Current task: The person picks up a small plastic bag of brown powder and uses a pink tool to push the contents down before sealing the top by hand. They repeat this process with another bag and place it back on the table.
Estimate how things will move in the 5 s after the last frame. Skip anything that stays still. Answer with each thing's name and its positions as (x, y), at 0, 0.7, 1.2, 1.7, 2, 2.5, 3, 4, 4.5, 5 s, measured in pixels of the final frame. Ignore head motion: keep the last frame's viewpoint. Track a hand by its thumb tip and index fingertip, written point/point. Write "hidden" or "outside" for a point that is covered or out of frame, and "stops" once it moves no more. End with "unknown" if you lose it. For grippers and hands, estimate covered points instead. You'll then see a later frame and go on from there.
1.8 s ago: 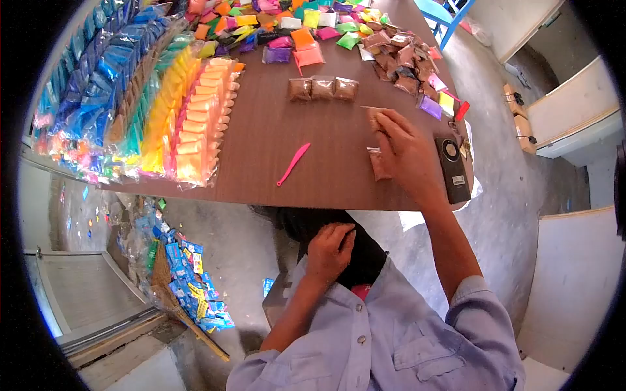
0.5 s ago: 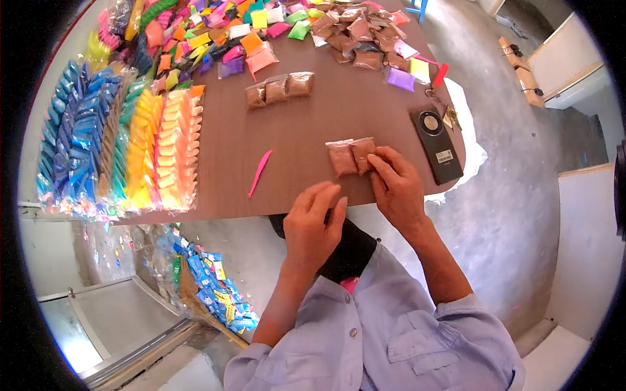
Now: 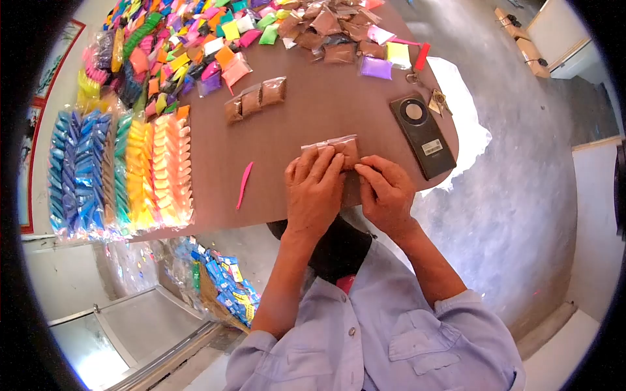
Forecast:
small bag of brown powder: (345, 152) (237, 139) (237, 137) (239, 138) (240, 138) (238, 141) (238, 141) (237, 141) (231, 166) (291, 171)
small bag of brown powder: (315, 152) (315, 152) (315, 152) (315, 152) (315, 152) (315, 152) (322, 139) (259, 56) stops
left hand: (340, 174)/(339, 155) (230, 155)/(227, 142) (246, 151)/(238, 132) (247, 152)/(236, 133) (249, 152)/(237, 134) (234, 179)/(219, 168) (227, 183)/(220, 178) (226, 183)/(219, 180) (213, 178)/(222, 175) (278, 179)/(283, 179)
right hand: (365, 178)/(361, 166) (363, 176)/(361, 167) (363, 174)/(360, 167) (361, 177)/(359, 170) (362, 177)/(358, 168) (331, 183)/(331, 162) (326, 155)/(325, 135) (232, 154)/(230, 143) (227, 186)/(219, 176) (290, 174)/(287, 171)

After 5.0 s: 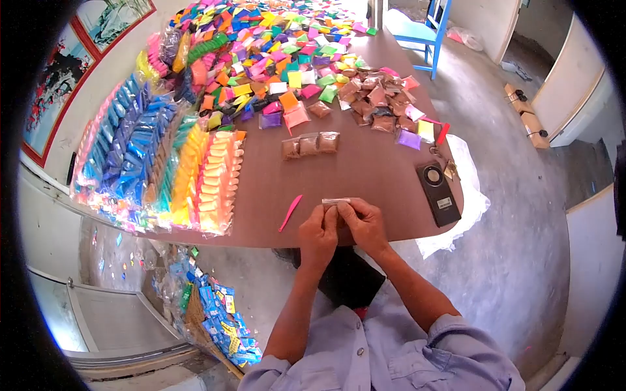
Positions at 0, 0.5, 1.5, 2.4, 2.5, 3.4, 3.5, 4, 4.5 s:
small bag of brown powder: (335, 207) (344, 203) (351, 201) (351, 198) (352, 198) (357, 211) (356, 210) (359, 202) (359, 200)
left hand: (332, 208)/(333, 210) (339, 199)/(341, 205) (345, 201)/(345, 214) (347, 206)/(344, 216) (349, 208)/(345, 217) (341, 204)/(340, 207) (341, 207)/(340, 210) (343, 205)/(342, 211) (346, 207)/(344, 213)
right hand: (341, 206)/(337, 205) (352, 197)/(350, 197) (359, 195)/(356, 197) (357, 196)/(353, 198) (360, 196)/(355, 195) (354, 202)/(352, 202) (350, 203)/(349, 203) (360, 199)/(357, 202) (361, 198)/(358, 201)

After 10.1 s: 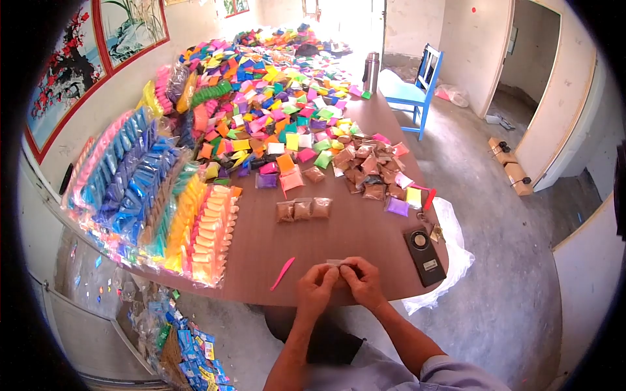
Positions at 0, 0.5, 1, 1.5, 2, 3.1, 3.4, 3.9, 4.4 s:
pink plastic tool: (282, 274) (282, 274) (282, 274) (282, 274) (282, 274) (282, 274) (282, 274) (287, 270) (319, 268)
left hand: (332, 268)/(332, 267) (332, 269)/(332, 269) (333, 269)/(333, 270) (335, 267)/(334, 267) (339, 272)/(338, 272) (332, 269)/(332, 270) (324, 269)/(320, 265) (284, 272)/(283, 271) (317, 269)/(314, 267)
right hand: (343, 268)/(340, 264) (343, 267)/(342, 266) (342, 265)/(340, 264) (342, 265)/(341, 265) (347, 262)/(345, 260) (341, 268)/(341, 264) (340, 266)/(342, 256) (344, 279)/(348, 266) (342, 289)/(340, 284)

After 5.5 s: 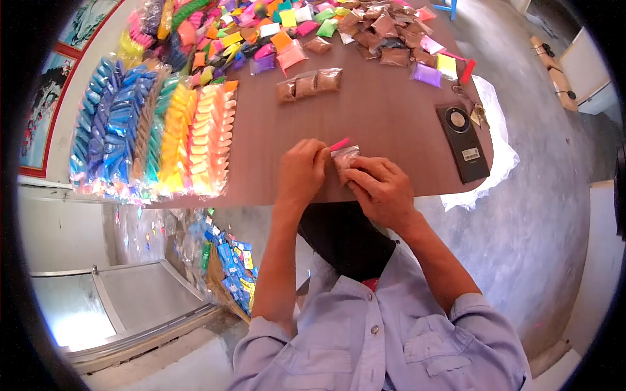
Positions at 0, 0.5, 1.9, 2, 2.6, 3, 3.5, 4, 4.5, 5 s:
small bag of brown powder: (345, 163) (346, 164) (348, 167) (348, 168) (347, 164) (346, 164) (347, 164) (347, 164) (347, 161) (294, 91)
pink plastic tool: (332, 148) (325, 154) (346, 158) (342, 151) (323, 158) (321, 162) (326, 156) (328, 151) (275, 155) (272, 156)
left hand: (326, 150)/(323, 148) (320, 157)/(317, 157) (339, 159)/(335, 160) (337, 153)/(332, 154) (318, 160)/(316, 161) (317, 163)/(314, 165) (321, 158)/(318, 158) (324, 151)/(321, 151) (273, 162)/(270, 162) (268, 161)/(265, 162)
right hand: (353, 183)/(350, 175) (351, 182)/(349, 172) (356, 182)/(351, 174) (357, 181)/(351, 173) (354, 180)/(352, 176) (353, 179)/(350, 173) (352, 180)/(351, 172) (352, 180)/(350, 173) (350, 179)/(347, 166) (297, 102)/(293, 91)

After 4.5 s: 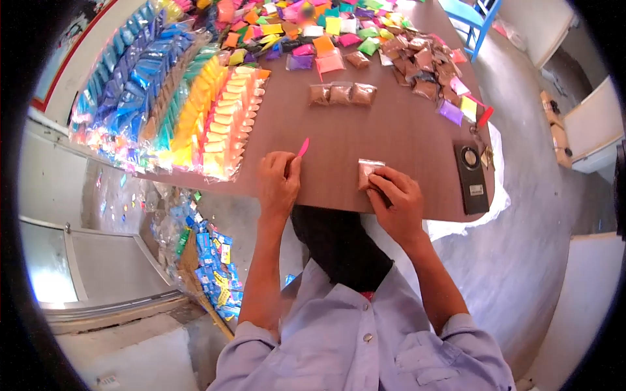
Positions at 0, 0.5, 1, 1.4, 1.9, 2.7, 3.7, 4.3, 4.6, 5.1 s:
small bag of brown powder: (369, 174) (335, 96) (316, 92) stops
small bag of brown powder: (425, 90) (425, 90) (425, 90) (425, 90) (425, 90) (425, 90) (425, 90) (425, 90) (423, 92) (360, 157)
right hand: (372, 191)/(373, 179) (339, 107)/(337, 96) (319, 101)/(315, 89) (331, 116)/(330, 101) (315, 170)/(314, 166) (303, 147)/(316, 152) (307, 147)/(310, 148) (402, 87)/(409, 80) (415, 89)/(425, 87) (366, 171)/(361, 158)

